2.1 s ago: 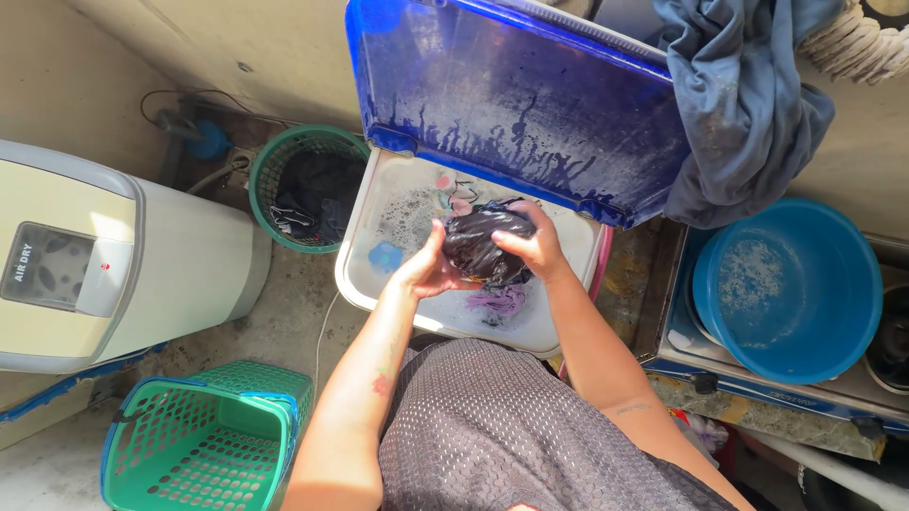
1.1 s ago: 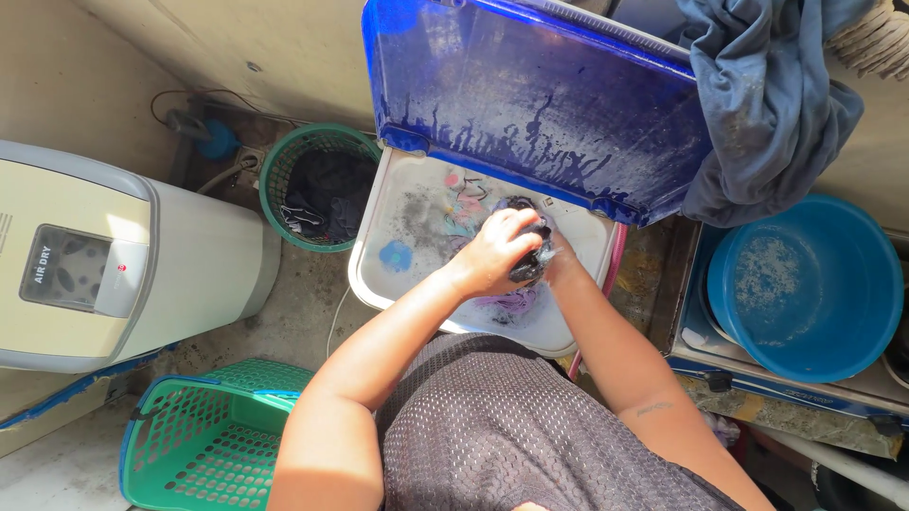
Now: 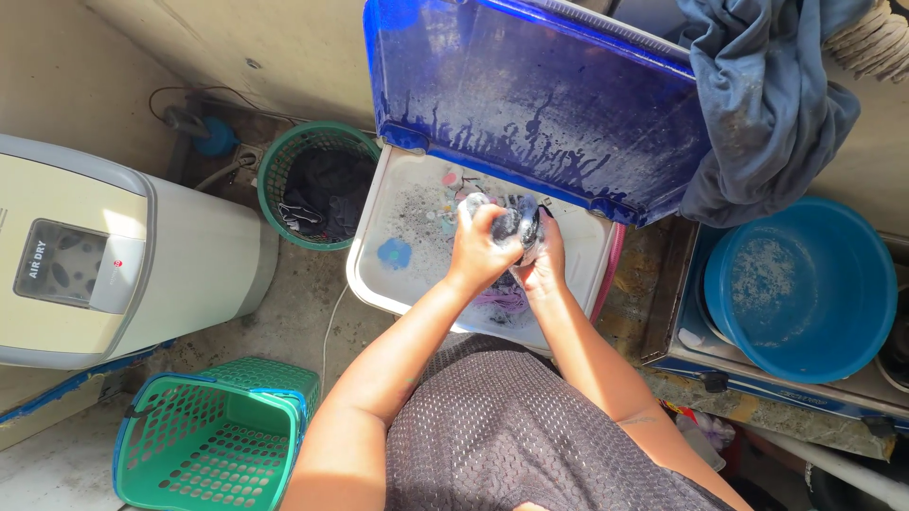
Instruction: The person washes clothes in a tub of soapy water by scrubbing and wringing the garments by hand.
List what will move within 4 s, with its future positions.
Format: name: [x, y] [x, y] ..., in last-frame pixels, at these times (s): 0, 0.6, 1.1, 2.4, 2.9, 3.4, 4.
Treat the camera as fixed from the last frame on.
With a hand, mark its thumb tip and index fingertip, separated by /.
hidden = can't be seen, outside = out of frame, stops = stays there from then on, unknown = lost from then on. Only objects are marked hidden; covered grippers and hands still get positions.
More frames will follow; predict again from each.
dark wet garment: [514, 227] [495, 278] [271, 188] hidden hidden hidden hidden
pastel multicolored garment: [457, 192] [457, 192] [457, 192] [457, 192] [509, 247] [510, 234] [489, 244]
left hand: [516, 238]/[500, 212] [496, 283]/[488, 271] [234, 206]/[236, 216] [410, 266]/[411, 252] [404, 277]/[404, 268] stops
right hand: [546, 209]/[533, 204] [475, 250]/[467, 255] [471, 272]/[470, 276] [400, 230]/[406, 209] [514, 251]/[545, 239] [400, 265]/[398, 260] [485, 249]/[494, 238]

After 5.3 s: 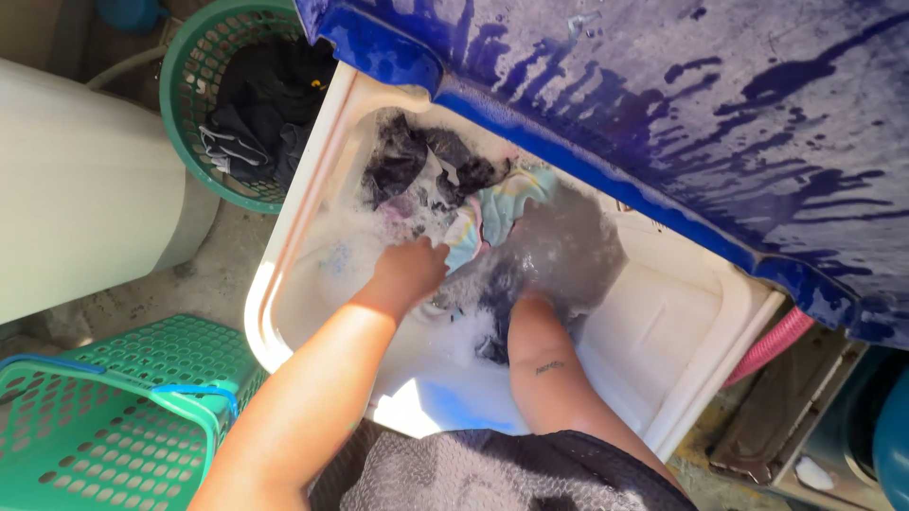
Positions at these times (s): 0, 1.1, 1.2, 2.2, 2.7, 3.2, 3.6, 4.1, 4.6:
black garment with waistband: [503, 301] outside outside outside outside outside hidden hidden hidden
left hand: [442, 269]/[433, 256] [505, 262]/[504, 223] [478, 269]/[473, 234] [575, 331]/[548, 309] [495, 333]/[476, 272] [642, 311]/[617, 305] [592, 247]/[568, 229] [620, 394]/[637, 323] [687, 370]/[658, 358]
right hand: [520, 214]/[530, 210] [683, 387]/[650, 341] [624, 347]/[608, 328] [599, 342]/[598, 321] [699, 314]/[664, 311] [597, 272]/[569, 285] [611, 393]/[569, 360] [788, 383]/[687, 340] [616, 309]/[575, 319]

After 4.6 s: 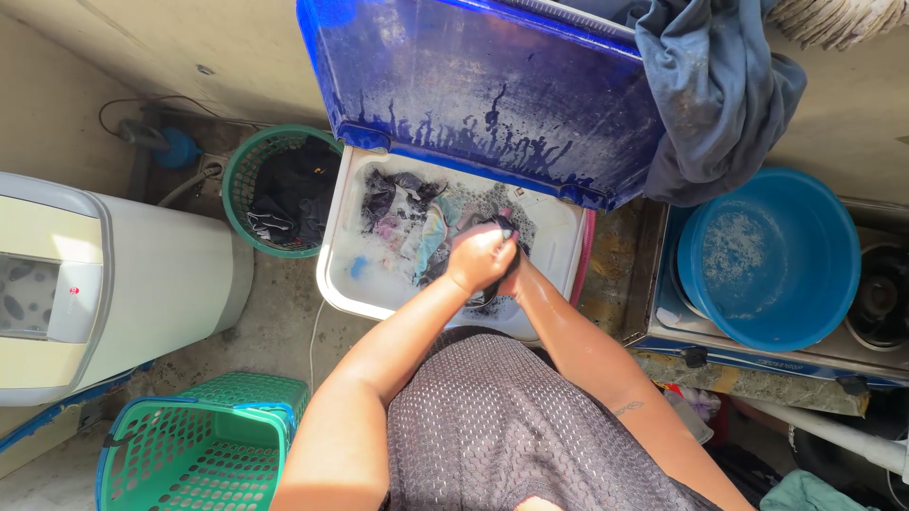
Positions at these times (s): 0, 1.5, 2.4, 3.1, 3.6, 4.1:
black garment with waistband: [497, 255] [482, 252] [484, 252] [480, 240] [487, 235] [464, 240]
left hand: [506, 230]/[498, 233] [448, 212]/[461, 219] [485, 243]/[477, 242] [450, 223]/[439, 205] [444, 231]/[429, 204] [379, 222]/[388, 212]
right hand: [488, 229]/[469, 240] [516, 200]/[479, 212] [481, 216]/[462, 236] [542, 227]/[527, 226] [541, 230]/[522, 229] [522, 283]/[545, 262]

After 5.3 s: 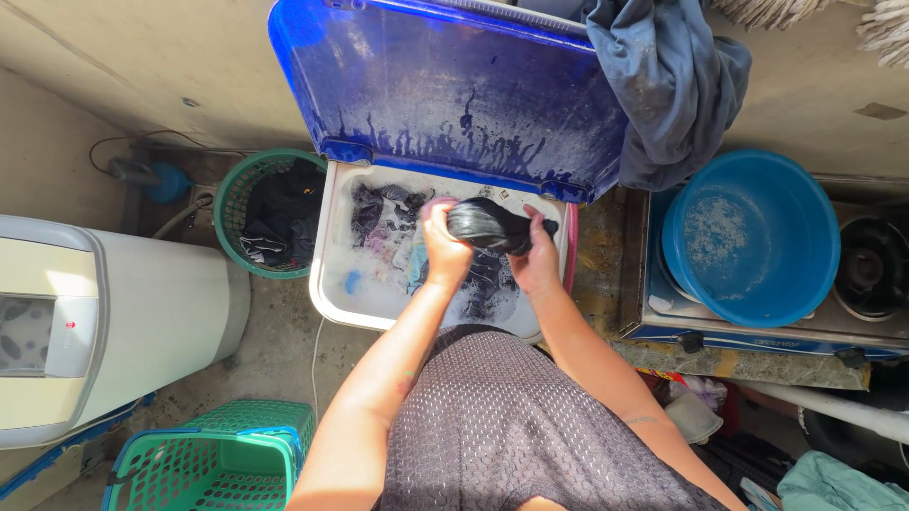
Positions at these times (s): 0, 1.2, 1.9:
black garment with waistband: [491, 227] [471, 237] [453, 260]
left hand: [476, 227]/[459, 208] [450, 199]/[456, 203] [441, 215]/[446, 228]
right hand: [543, 213]/[525, 208] [490, 218]/[473, 220] [445, 257]/[441, 245]

